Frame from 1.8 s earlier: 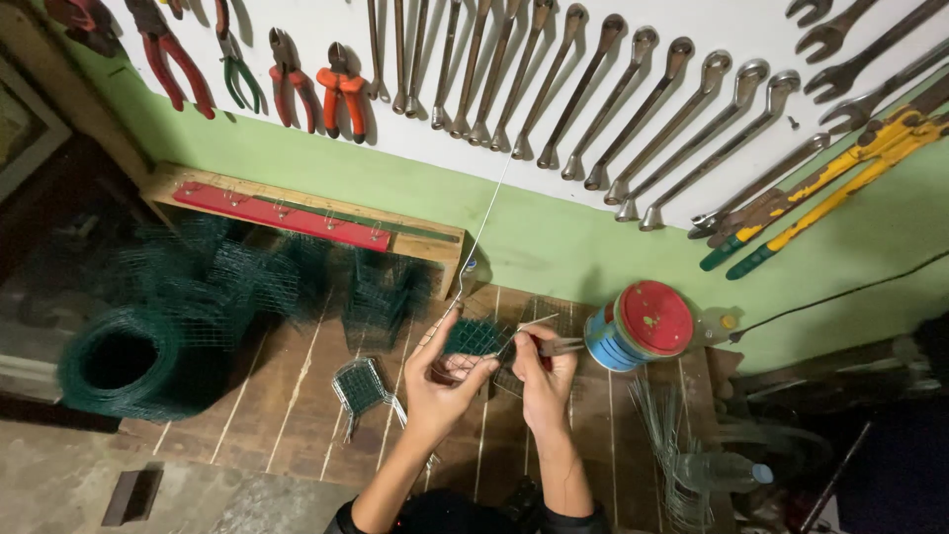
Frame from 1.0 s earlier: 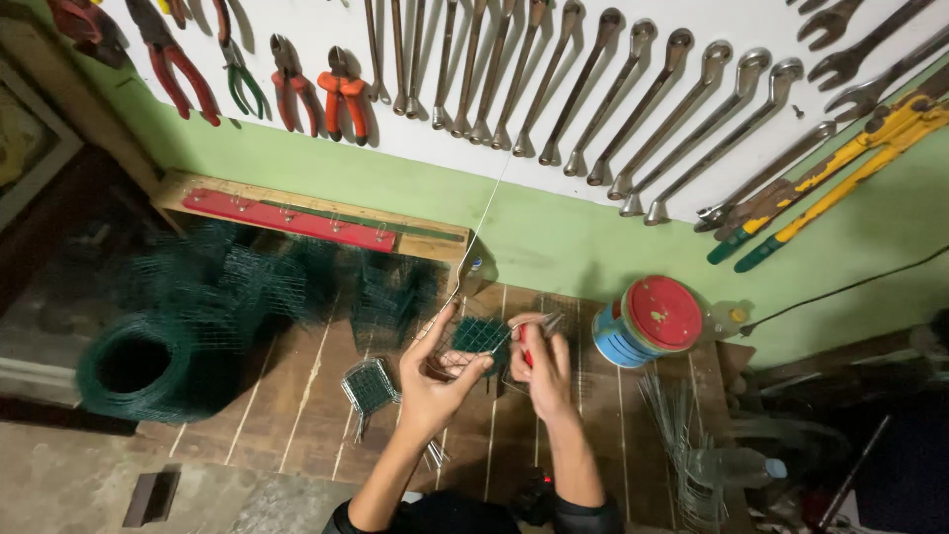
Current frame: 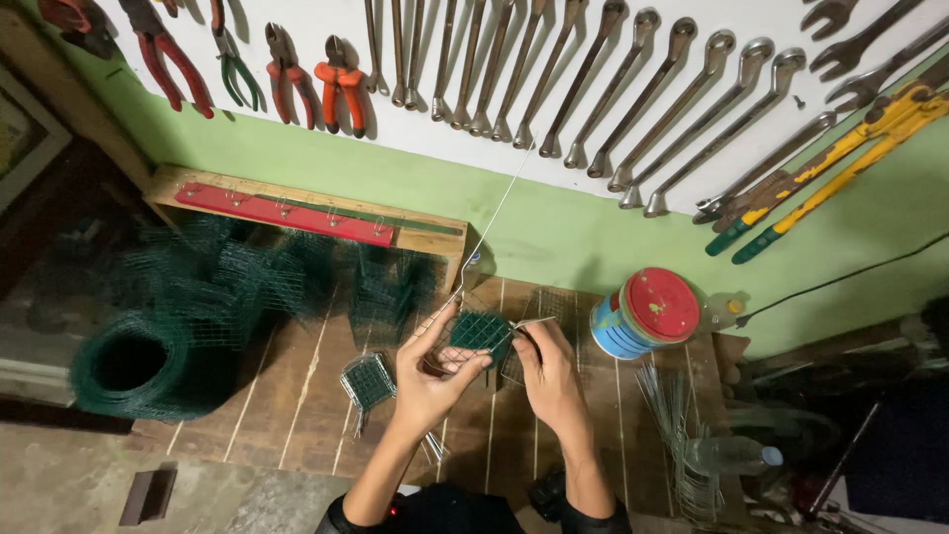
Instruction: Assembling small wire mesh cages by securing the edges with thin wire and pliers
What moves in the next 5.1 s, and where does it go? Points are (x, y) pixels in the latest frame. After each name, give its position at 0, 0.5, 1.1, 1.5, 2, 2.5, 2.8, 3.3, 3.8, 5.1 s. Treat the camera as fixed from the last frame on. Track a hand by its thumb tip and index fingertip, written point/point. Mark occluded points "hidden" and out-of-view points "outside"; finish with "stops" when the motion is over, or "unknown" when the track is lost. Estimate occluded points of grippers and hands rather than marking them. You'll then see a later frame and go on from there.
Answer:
red-handled long-nose pliers: (520, 334) (526, 339) (528, 336) (528, 340) (529, 343) (526, 345) (526, 344) (525, 331) (504, 329) (497, 326)
left hand: (482, 359)/(455, 302) (484, 369)/(458, 304) (484, 374)/(463, 306) (483, 367)/(461, 306) (480, 364)/(461, 308) (481, 366)/(460, 306) (479, 372)/(460, 305) (471, 371)/(472, 317) (462, 349)/(453, 322) (462, 350)/(447, 322)
right hand: (517, 337)/(520, 330) (515, 343)/(522, 330) (516, 353)/(520, 335) (521, 345)/(526, 332) (521, 346)/(526, 334) (518, 346)/(526, 338) (514, 350)/(523, 340) (503, 354)/(516, 337) (507, 341)/(507, 335) (497, 332)/(498, 336)

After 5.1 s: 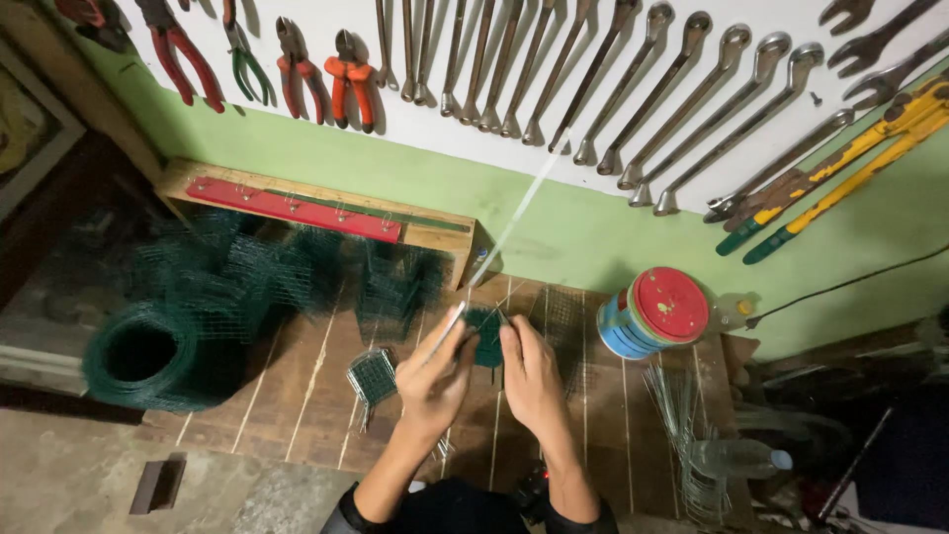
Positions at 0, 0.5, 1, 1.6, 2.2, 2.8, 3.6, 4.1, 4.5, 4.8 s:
wire mesh panel with bent silver wire frame: (477, 320) (449, 315) (465, 326) (476, 322) (478, 311) (490, 311) (491, 311) (501, 311) stops
red-handled long-nose pliers: (506, 322) (533, 340) (537, 344) (557, 331) (529, 343) (532, 340) (540, 352) (543, 339) (549, 325) (549, 316)
left hand: (470, 345)/(456, 316) (463, 330)/(424, 300) (477, 347)/(447, 320) (486, 353)/(451, 286) (482, 343)/(456, 275) (492, 348)/(473, 276) (491, 351)/(479, 274) (498, 349)/(494, 273) (496, 351)/(494, 282) (494, 356)/(500, 287)
right hand: (506, 328)/(506, 331) (509, 320)/(509, 321) (508, 314)/(506, 311) (527, 323)/(521, 319) (538, 324)/(511, 324) (540, 331)/(519, 335) (545, 336)/(529, 354) (550, 333)/(534, 333) (544, 337)/(542, 320) (547, 340)/(543, 321)

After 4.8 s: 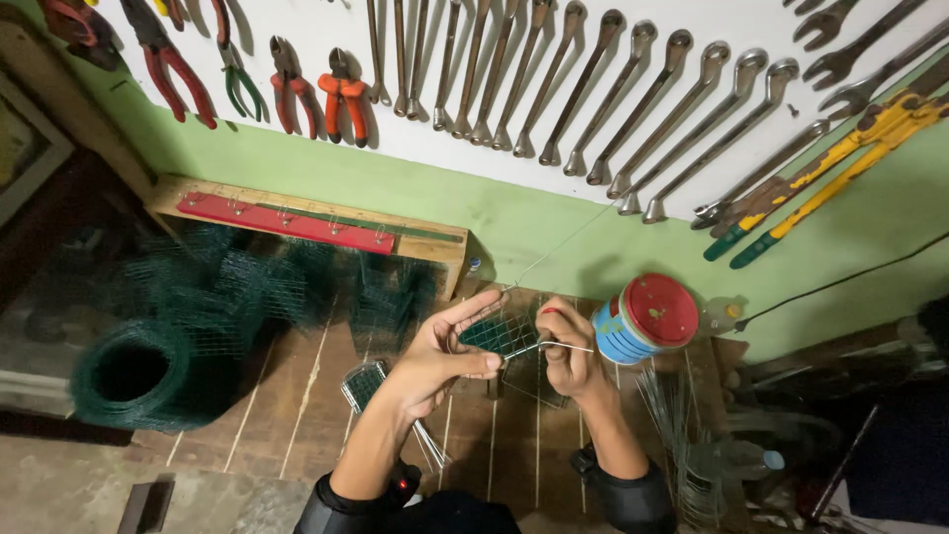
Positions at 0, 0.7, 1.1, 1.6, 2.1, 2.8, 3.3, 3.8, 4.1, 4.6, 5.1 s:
wire mesh panel with bent silver wire frame: (500, 325) (498, 324) (486, 312) (486, 314) (550, 327) (563, 318) (549, 329) (539, 319) (533, 319) (533, 322) (516, 322)
red-handled long-nose pliers: (547, 322) (555, 328) (535, 366) (523, 391) (539, 396) stops
left hand: (494, 363)/(497, 295) (502, 363)/(494, 294) (500, 344)/(468, 287) (516, 336)/(459, 281) (544, 354)/(515, 308) (549, 349)/(533, 330) (538, 347)/(532, 330) (534, 346)/(531, 328) (525, 342)/(518, 319) (520, 349)/(509, 323) (503, 347)/(493, 319)
right hand: (546, 346)/(541, 327) (545, 339)/(547, 321) (529, 381)/(531, 373) (519, 370)/(522, 367) (572, 342)/(588, 306) (595, 335)/(603, 303) (588, 318)/(584, 303) (581, 305)/(576, 295) (582, 309)/(575, 301) (575, 331)/(579, 306) (550, 350)/(562, 317)

